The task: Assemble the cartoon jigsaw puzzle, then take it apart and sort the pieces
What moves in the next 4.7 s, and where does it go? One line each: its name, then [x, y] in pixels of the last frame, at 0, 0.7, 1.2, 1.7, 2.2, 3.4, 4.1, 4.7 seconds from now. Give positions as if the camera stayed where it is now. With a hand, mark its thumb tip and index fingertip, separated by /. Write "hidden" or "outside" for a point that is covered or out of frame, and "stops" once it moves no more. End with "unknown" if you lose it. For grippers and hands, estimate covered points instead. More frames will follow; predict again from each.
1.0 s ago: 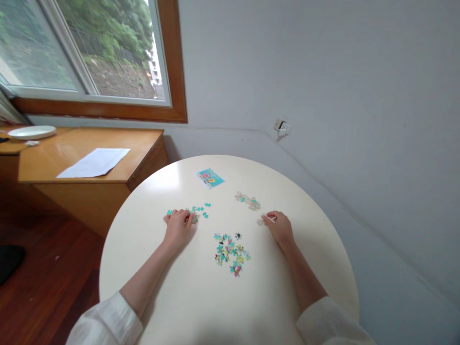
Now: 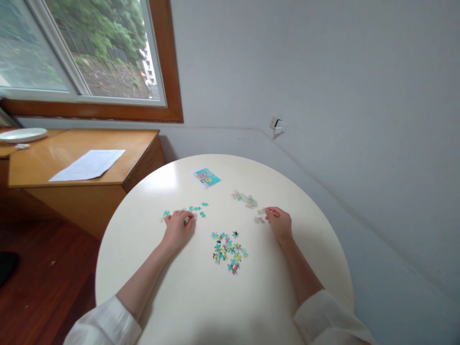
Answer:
yellow and dark puzzle piece: [259, 220] [259, 220] [252, 215] [247, 234] [244, 240] stops
pink and purple puzzle piece: hidden hidden hidden hidden hidden [257, 217] [236, 222] [221, 233]
left hand: [191, 218]/[193, 221] [191, 221]/[192, 225] [192, 218]/[193, 222] [195, 219]/[195, 226] [196, 220]/[195, 226] [197, 220]/[196, 228] [206, 219]/[206, 227] [224, 230]/[218, 241]
right hand: [265, 208]/[265, 211] [258, 208]/[259, 208] [253, 212]/[252, 210] [246, 230]/[245, 231] [244, 237]/[243, 237] [258, 223]/[256, 218] [238, 222]/[239, 226] [226, 232]/[221, 237]

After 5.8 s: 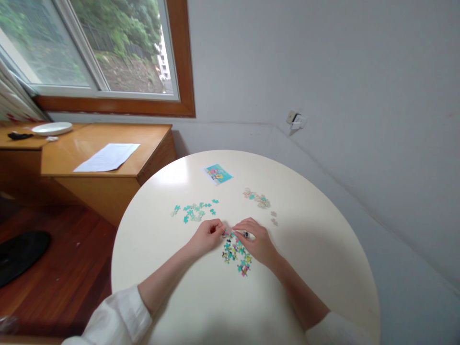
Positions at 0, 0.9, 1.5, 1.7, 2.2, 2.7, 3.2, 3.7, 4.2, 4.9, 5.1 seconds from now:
pink and purple puzzle piece: [225, 231] hidden hidden hidden hidden hidden [220, 243] stops
pale multicolored puzzle piece: [275, 222] [275, 222] [275, 222] [275, 222] [275, 222] [274, 222] [274, 221] [273, 221] [268, 214] [263, 216] [263, 216]
left hand: [228, 228]/[220, 236] [222, 238]/[212, 241] [223, 238]/[213, 244] [223, 239]/[213, 243] [223, 240]/[215, 237] [225, 237]/[212, 242] [217, 223]/[209, 236] stops
right hand: [235, 232]/[232, 232] [244, 226]/[243, 228] [244, 226]/[243, 228] [244, 226]/[243, 228] [244, 226]/[243, 228] [272, 211]/[270, 212] [271, 220]/[275, 220] [268, 218]/[271, 220] [266, 212]/[268, 218] [264, 216]/[260, 214] [264, 215]/[261, 213]

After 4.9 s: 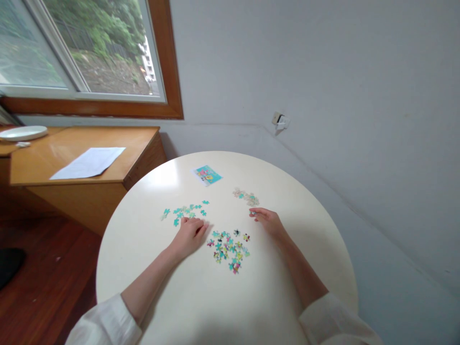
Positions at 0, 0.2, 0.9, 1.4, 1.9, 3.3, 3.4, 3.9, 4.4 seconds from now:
teal puzzle piece: [261, 211] [261, 211] [261, 211] [261, 211] hidden [261, 208] [260, 208] [223, 231] [217, 231]
pale multicolored puzzle piece: [252, 214] [252, 214] [248, 225] [247, 227] stops
left hand: [207, 224]/[200, 237] [207, 225]/[200, 238] [207, 224]/[199, 237] [207, 225]/[199, 237] [207, 225]/[200, 237] [207, 225]/[199, 237] [207, 225]/[199, 238] [215, 231]/[209, 242] [218, 234]/[212, 245]
right hand: [253, 214]/[249, 212] [253, 213]/[251, 211] [247, 223]/[247, 225] [246, 227]/[246, 224] [250, 219]/[254, 219] [262, 209]/[260, 207] [261, 209]/[259, 206] [227, 231]/[220, 227] [222, 237]/[214, 232]

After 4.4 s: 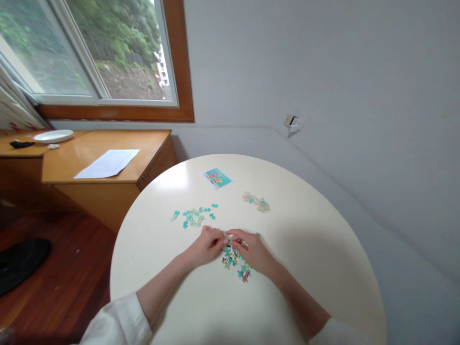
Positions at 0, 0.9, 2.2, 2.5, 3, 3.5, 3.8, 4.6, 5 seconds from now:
teal puzzle piece: [226, 237] [207, 219] hidden hidden hidden hidden hidden hidden hidden
left hand: [227, 240]/[221, 250] [207, 217]/[205, 227] [211, 226]/[197, 227] [210, 226]/[198, 228] [218, 218]/[211, 225] [219, 226]/[214, 233] stops
right hand: [232, 242]/[224, 236] [253, 223]/[248, 219] [259, 219]/[256, 213] [263, 221]/[261, 213] [262, 221]/[259, 213] [263, 220]/[261, 211] [264, 221]/[261, 214] [260, 221]/[257, 219] [259, 220]/[257, 223]

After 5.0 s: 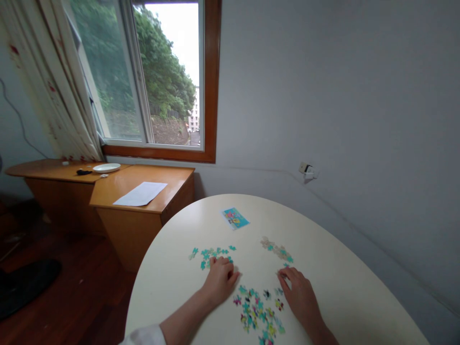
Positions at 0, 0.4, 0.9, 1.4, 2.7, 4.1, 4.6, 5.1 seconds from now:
teal puzzle piece: hidden [277, 272] [274, 271] [276, 271] [220, 251] hidden hidden hidden
teal puzzle piece: hidden hidden hidden hidden [281, 272] [280, 272] [268, 276] [255, 281]
left hand: [236, 273]/[230, 282] [235, 272]/[230, 282] [235, 271]/[230, 282] [235, 269]/[230, 282] [221, 250]/[220, 260] [216, 234]/[207, 240] [251, 268]/[246, 278] [255, 274]/[246, 285]
right hand: [281, 273]/[278, 277] [277, 272]/[276, 275] [274, 273]/[272, 269] [276, 271]/[276, 266] [284, 271]/[278, 266] [281, 274]/[280, 272] [271, 276]/[268, 283] [262, 281]/[259, 285]

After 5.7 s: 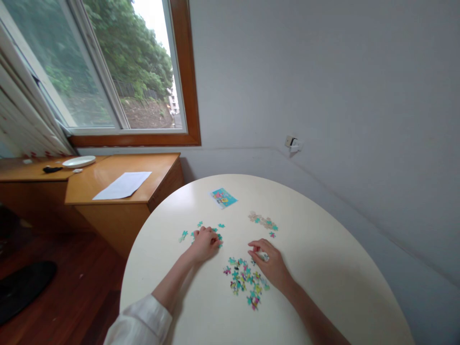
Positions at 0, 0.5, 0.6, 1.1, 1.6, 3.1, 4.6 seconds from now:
pink and blue puzzle piece: [272, 235] [272, 235] [272, 235] [271, 238] [271, 240] [274, 261] [273, 260]
right hand: [251, 249]/[249, 248] [259, 243]/[256, 240] [269, 237]/[265, 233] [273, 240]/[272, 237] [273, 241]/[274, 240] [274, 258]/[275, 255] [279, 237]/[277, 235]

